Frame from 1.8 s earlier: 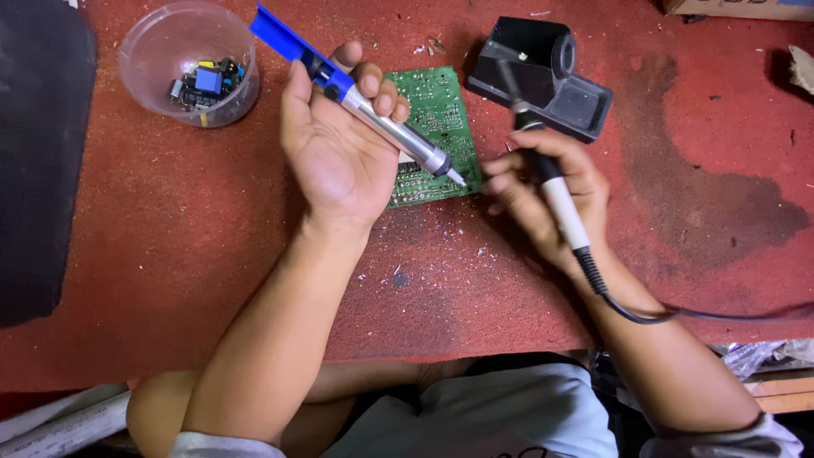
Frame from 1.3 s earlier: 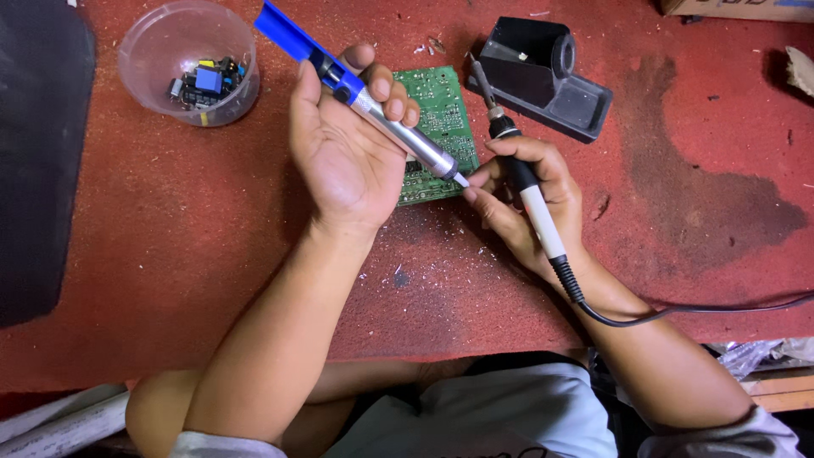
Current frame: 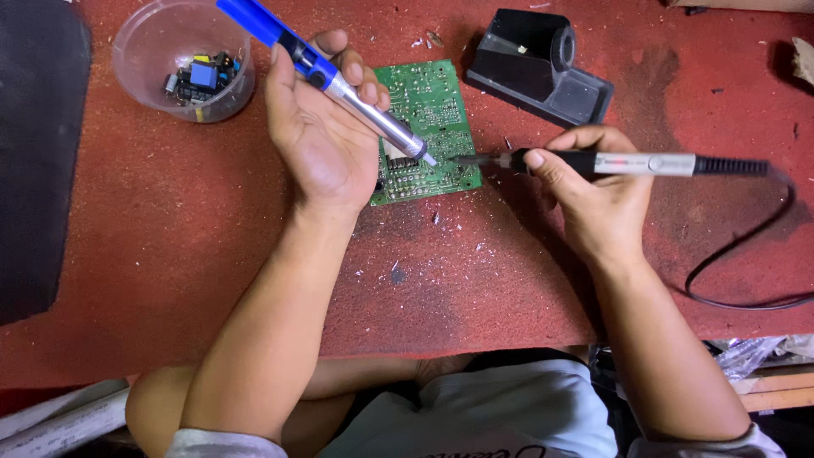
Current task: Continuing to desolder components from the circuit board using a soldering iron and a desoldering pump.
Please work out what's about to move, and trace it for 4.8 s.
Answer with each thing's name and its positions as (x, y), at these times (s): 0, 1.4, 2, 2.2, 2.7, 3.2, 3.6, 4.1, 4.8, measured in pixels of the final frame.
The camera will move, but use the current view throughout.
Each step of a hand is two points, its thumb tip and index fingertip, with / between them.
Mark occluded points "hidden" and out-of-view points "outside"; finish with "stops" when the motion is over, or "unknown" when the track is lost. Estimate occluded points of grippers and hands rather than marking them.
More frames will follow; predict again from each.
blue and silver desoldering pump: (327, 79) (346, 84) (352, 85) stops
white and black soldering iron: (610, 163) (604, 143) (605, 164) (606, 170) (606, 183) (572, 253) (546, 289) stops
left hand: (273, 54)/(340, 42) (301, 62)/(364, 54) (313, 61)/(375, 57) (314, 62)/(377, 56) (316, 62)/(377, 59) (315, 62)/(376, 57) (314, 61)/(377, 58) stops
right hand: (530, 152)/(556, 152) (541, 134)/(548, 143) (532, 155)/(543, 159) (531, 161)/(540, 165) (528, 168)/(535, 175) (501, 236)/(519, 207) (490, 260)/(496, 240) stops

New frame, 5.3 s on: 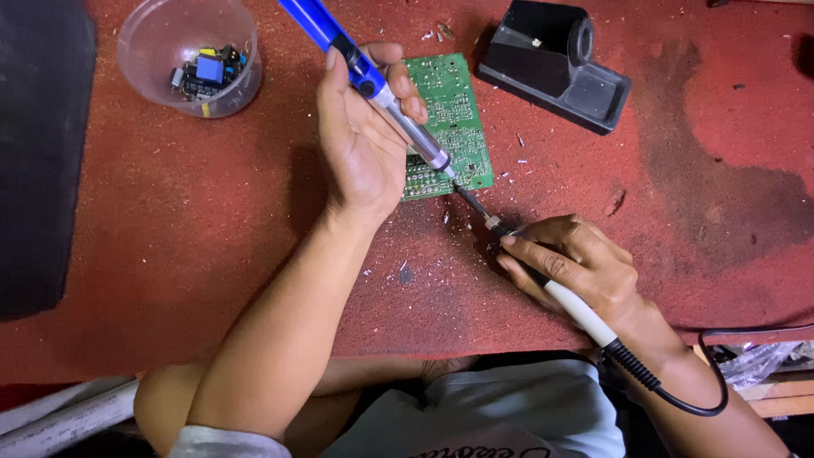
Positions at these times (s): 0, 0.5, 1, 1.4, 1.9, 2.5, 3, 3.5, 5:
blue and silver desoldering pump: (366, 80) (368, 81) (369, 83) (369, 81) (369, 85) (370, 83) (376, 83) (408, 83) (335, 104)
white and black soldering iron: (557, 290) (558, 289) (559, 290) (559, 289) (558, 289) (561, 286) (561, 285) (593, 272) (597, 247)
left hand: (331, 58)/(393, 56) (330, 58)/(393, 56) (332, 59)/(394, 57) (333, 59)/(395, 57) (332, 60)/(394, 58) (332, 59)/(394, 57) (340, 63)/(402, 59) (419, 91)/(449, 76) (243, 54)/(340, 115)
right hand: (503, 258)/(506, 239) (503, 258)/(507, 237) (504, 259)/(507, 239) (505, 258)/(508, 239) (503, 259)/(508, 238) (504, 256)/(509, 235) (505, 255)/(510, 235) (532, 244)/(546, 220) (529, 224)/(537, 210)

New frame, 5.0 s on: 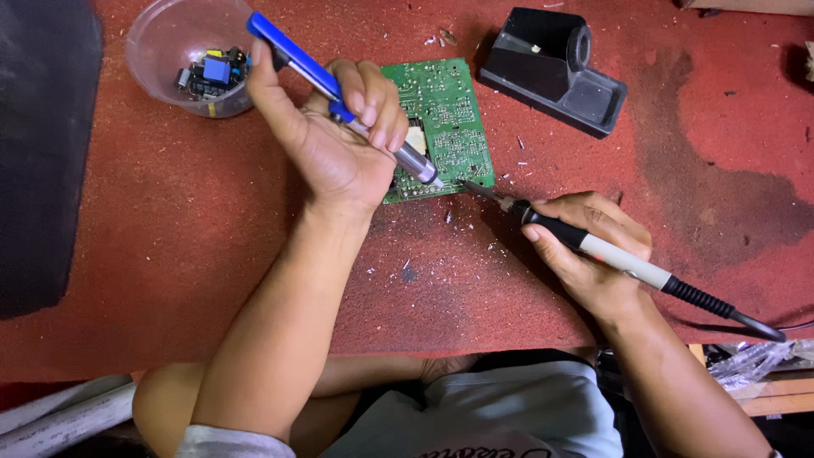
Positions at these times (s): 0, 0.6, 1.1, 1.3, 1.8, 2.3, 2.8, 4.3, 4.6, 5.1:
blue and silver desoldering pump: (345, 104) (363, 102) (366, 91) (368, 92) (369, 91) (368, 90) (366, 90) (377, 87) stops
white and black soldering iron: (595, 247) (593, 246) (594, 243) (596, 239) (612, 194) (609, 181) (611, 183) (606, 177) stops
left hand: (257, 54)/(350, 115) (326, 49)/(369, 10) (322, 51)/(381, 32) (322, 50)/(383, 34) (321, 51)/(384, 36) (320, 50)/(381, 37) (318, 51)/(379, 38) (338, 52)/(396, 41) stops
right hand: (529, 224)/(537, 211) (528, 225)/(536, 211) (527, 225)/(538, 211) (528, 221)/(541, 207) (558, 180)/(555, 172) (563, 170)/(554, 167) stops

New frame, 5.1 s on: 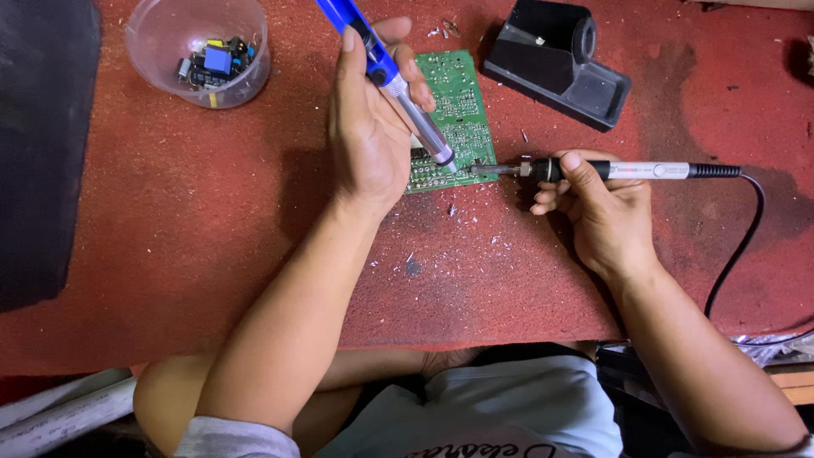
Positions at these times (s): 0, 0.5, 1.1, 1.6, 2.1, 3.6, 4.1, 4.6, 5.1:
blue and silver desoldering pump: (385, 75) (399, 78) (446, 69) (347, 96) (351, 85) (334, 81) (349, 103) (338, 92) (339, 93)
white and black soldering iron: (610, 169) (612, 171) (646, 175) (613, 179) (621, 204) (575, 165) (554, 174) (644, 158) (652, 199)
green circuit board: (435, 123) (435, 123) (435, 123) (435, 123) (435, 123) (440, 79) (431, 130) (437, 138) (437, 138)
left hand: (344, 41)/(403, 27) (383, 53)/(420, 39) (471, 96)/(485, 69) (242, 47)/(349, 94) (278, 35)/(375, 73) (363, 36)/(328, 58) (365, 76)/(351, 61) (255, 34)/(345, 36) (233, 36)/(344, 97)
right hand: (566, 159)/(558, 158) (566, 160)/(559, 160) (601, 156)/(596, 154) (560, 168)/(556, 162) (567, 183)/(580, 157) (533, 156)/(563, 105) (510, 163)/(534, 115) (607, 139)/(598, 109) (595, 183)/(598, 176)

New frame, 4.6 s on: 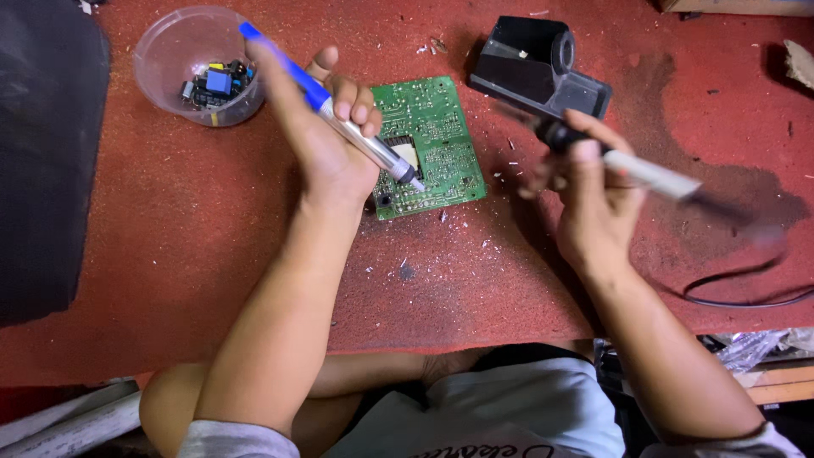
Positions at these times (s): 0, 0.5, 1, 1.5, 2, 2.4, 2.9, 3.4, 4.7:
blue and silver desoldering pump: (329, 108) (328, 110) (356, 94) (337, 107) (368, 104) (374, 98) (376, 98) (381, 99) (383, 97)
white and black soldering iron: (619, 162) (630, 200) (616, 178) (615, 179) (610, 181) stops
left hand: (251, 59)/(335, 57) (230, 61)/(333, 113) (305, 51)/(369, 21) (274, 57)/(348, 37) (328, 67)/(379, 34) (338, 68)/(396, 46) (340, 69)/(397, 49) (345, 67)/(400, 49) (350, 70)/(407, 51)
right hand: (583, 144)/(575, 117) (576, 186)/(579, 179) (568, 173)/(558, 168) (565, 174)/(557, 170) (560, 177)/(553, 172) stops

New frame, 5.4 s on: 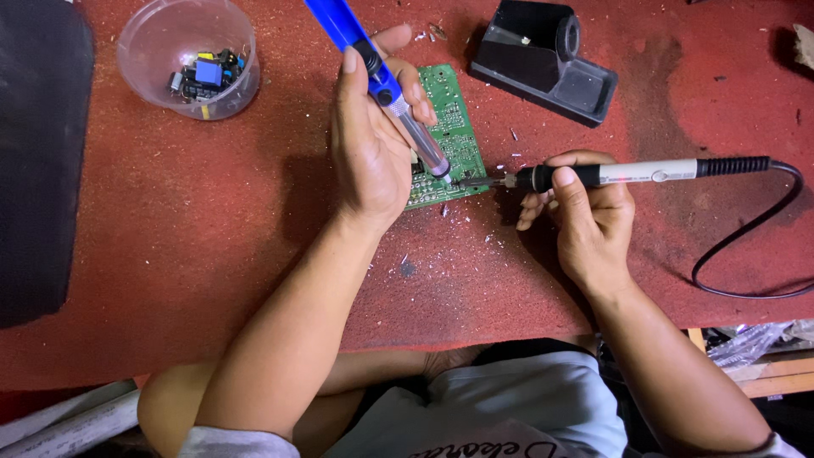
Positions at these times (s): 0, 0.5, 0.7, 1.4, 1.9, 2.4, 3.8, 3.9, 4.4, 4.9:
blue and silver desoldering pump: (383, 87) (388, 91) (399, 93) (399, 80) (369, 87) stops
white and black soldering iron: (614, 173) (613, 172) (629, 170) (638, 170) (616, 171) (613, 171) (598, 200) (593, 199) (600, 187) (583, 220)
left hand: (347, 58)/(407, 38) (352, 62)/(412, 42) (371, 67)/(426, 51) (414, 77)/(435, 52) (320, 51)/(393, 35) (310, 52)/(392, 40) (309, 58)/(385, 40) stops
right hand: (560, 170)/(556, 164) (560, 169)/(556, 163) (578, 165)/(572, 157) (587, 166)/(577, 156) (561, 170)/(558, 163) (560, 168)/(556, 162) (541, 192)/(541, 178) (536, 193)/(538, 177) (544, 182)/(545, 169) (526, 212)/(534, 192)

